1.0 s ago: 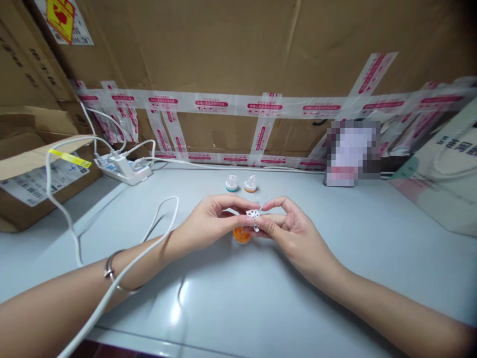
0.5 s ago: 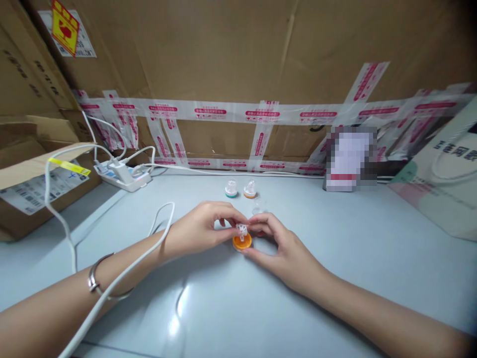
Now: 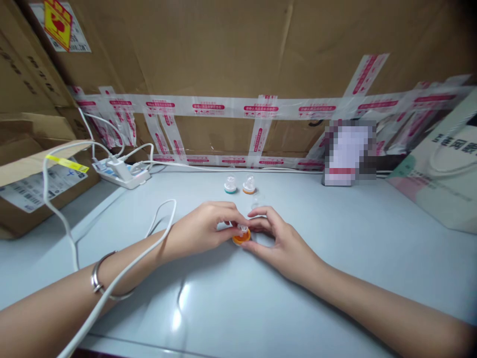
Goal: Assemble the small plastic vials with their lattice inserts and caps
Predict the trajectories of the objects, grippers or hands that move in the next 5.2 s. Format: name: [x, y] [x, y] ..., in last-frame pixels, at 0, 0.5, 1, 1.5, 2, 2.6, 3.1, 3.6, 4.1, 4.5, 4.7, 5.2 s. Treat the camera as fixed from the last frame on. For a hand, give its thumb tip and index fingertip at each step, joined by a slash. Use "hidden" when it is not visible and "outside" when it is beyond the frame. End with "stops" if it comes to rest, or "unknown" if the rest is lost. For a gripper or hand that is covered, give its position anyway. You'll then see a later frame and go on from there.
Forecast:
orange vial cap: [241, 238] [241, 237] [241, 238] [243, 239] [241, 235] [239, 235] [238, 236] [238, 230] [237, 222] stops
white lattice insert: [243, 230] [242, 229] [242, 230] [242, 230] [242, 227] [242, 227] [242, 228] [244, 224] [246, 217] [249, 221] stops
clear plastic vial: [256, 205] [256, 205] [256, 205] [256, 205] [258, 196] [239, 226] [237, 229] [243, 224] [247, 218] [250, 221] stops
left hand: [243, 231]/[256, 230] [240, 233]/[249, 234] [240, 232]/[249, 231] [239, 242]/[246, 216] [246, 250]/[243, 231] [244, 248]/[247, 228] [244, 247]/[247, 230] [245, 244]/[244, 229] [245, 233]/[244, 221] [247, 236]/[247, 222] stops
right hand: [244, 244]/[249, 220] [243, 242]/[250, 222] [243, 243]/[248, 227] [267, 204]/[275, 192] [255, 200]/[259, 191] [248, 233]/[237, 220] [247, 237]/[237, 226] [243, 234]/[246, 229] [250, 224]/[251, 216] [252, 233]/[249, 216] [252, 222]/[260, 225] [254, 237]/[246, 203]

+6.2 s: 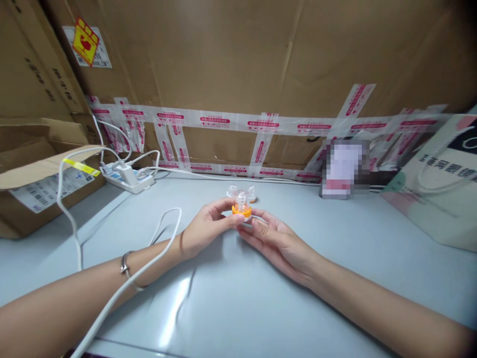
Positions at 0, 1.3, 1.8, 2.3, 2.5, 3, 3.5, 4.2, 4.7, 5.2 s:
orange vial cap: [241, 213] [249, 225] [250, 227] [250, 223] [249, 221] [242, 214] [215, 195] stops
white lattice insert: [241, 202] [248, 212] [248, 214] [247, 211] [247, 211] [241, 206] [215, 189] stops
clear plastic vial: [241, 200] [248, 210] [248, 211] [246, 209] [246, 208] [241, 204] [215, 188] stops
teal and white vial cap: [232, 195] [232, 195] [232, 195] [232, 195] [232, 195] [232, 195] [232, 195] [232, 195] [232, 195] [239, 216]
clear plastic vial: [233, 189] [233, 189] [233, 189] [233, 189] [233, 189] [233, 189] [233, 189] [233, 189] [233, 189] [237, 208]
white lattice insert: [233, 191] [233, 191] [233, 191] [233, 191] [233, 191] [233, 191] [233, 191] [233, 191] [233, 191] [238, 210]
left hand: [245, 216]/[249, 209] [251, 227]/[259, 217] [251, 229]/[259, 218] [252, 227]/[251, 221] [253, 226]/[251, 219] [244, 220]/[241, 207] [221, 200]/[215, 194] [220, 194]/[208, 179] [231, 203]/[233, 181] [235, 197]/[241, 194]
right hand: [251, 220]/[246, 211] [257, 226]/[247, 217] [259, 230]/[249, 225] [257, 226]/[250, 217] [256, 227]/[252, 218] [252, 218]/[248, 215] [254, 218]/[252, 215] [253, 223]/[251, 221] [272, 206]/[268, 205] [270, 207]/[267, 207]

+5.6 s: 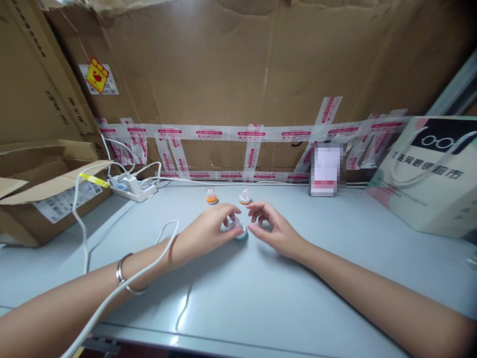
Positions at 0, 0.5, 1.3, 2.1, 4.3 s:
left hand: [243, 228]/[243, 215] [246, 244]/[247, 229] [241, 234]/[243, 226] [240, 234]/[246, 223] [237, 234]/[241, 212]
right hand: [250, 227]/[248, 209] [243, 247]/[243, 239] [241, 248]/[241, 237] [241, 242]/[240, 233] unknown

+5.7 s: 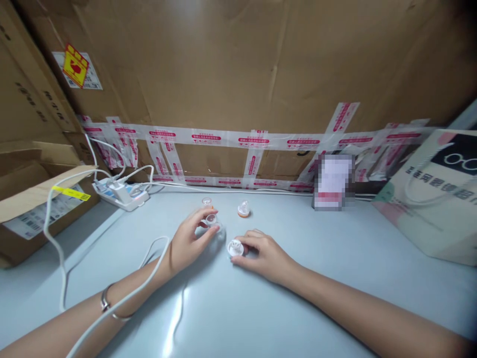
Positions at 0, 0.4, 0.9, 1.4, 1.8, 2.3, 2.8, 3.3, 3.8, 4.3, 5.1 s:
teal and white vial cap: [236, 250] [236, 247] [238, 239] [237, 242] [233, 243] [236, 236] stops
white lattice insert: [236, 246] [236, 244] [238, 235] [235, 237] [225, 223] [226, 242] [234, 252] stops
left hand: [218, 226]/[220, 213] [217, 231]/[219, 215] [227, 238]/[237, 221] [236, 242]/[243, 236] [229, 230]/[232, 226] [230, 250]/[234, 241] [229, 258]/[240, 250] [236, 270]/[242, 248] [233, 265]/[239, 248] [228, 264]/[239, 254] [231, 264]/[233, 250]
right hand: [233, 261]/[233, 253] [236, 257]/[231, 239] [238, 245]/[236, 241] [234, 249]/[236, 247] [232, 251]/[233, 250] [250, 234]/[249, 217] [238, 257]/[238, 251] [235, 254]/[233, 249] [235, 259]/[228, 245] [233, 256]/[227, 249] [233, 256]/[228, 245]

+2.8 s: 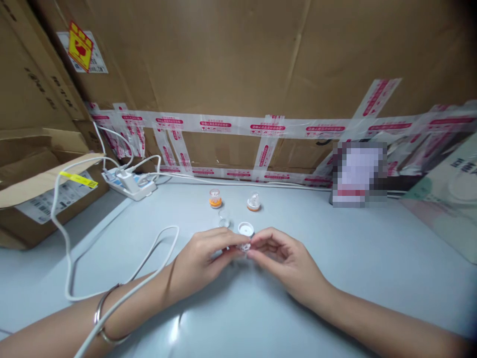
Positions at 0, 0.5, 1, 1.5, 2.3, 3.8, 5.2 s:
left hand: [239, 253]/[252, 246] [246, 267]/[254, 243] [243, 261]/[250, 243] [238, 259]/[250, 250] [241, 260]/[243, 244] [228, 243]/[231, 253] [234, 260]/[230, 271]
right hand: [249, 253]/[249, 246] [247, 249]/[243, 243] [246, 255]/[237, 239] [244, 251]/[237, 243] [244, 251]/[238, 239] [249, 246]/[248, 247] [250, 244]/[239, 249]

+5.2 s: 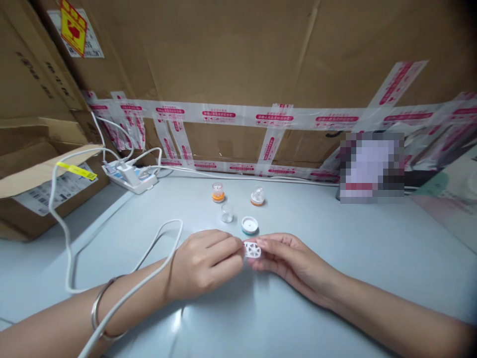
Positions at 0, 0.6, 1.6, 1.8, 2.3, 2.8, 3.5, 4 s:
teal and white vial cap: [250, 226] [250, 226] [250, 226] [250, 226] [250, 226] [250, 226] [249, 226] [258, 217]
left hand: [239, 256]/[235, 267] [241, 251]/[242, 261] [252, 265]/[256, 257] [249, 261]/[255, 255] [235, 237]/[237, 231] [234, 237]/[232, 232] [235, 234]/[235, 227] [235, 231]/[236, 227]
right hand: [257, 240]/[245, 244] [248, 255]/[249, 255] [247, 254]/[250, 255] [247, 251]/[247, 253] [259, 231]/[261, 234] [256, 238]/[256, 237] [252, 227]/[258, 216] [256, 224]/[257, 216]

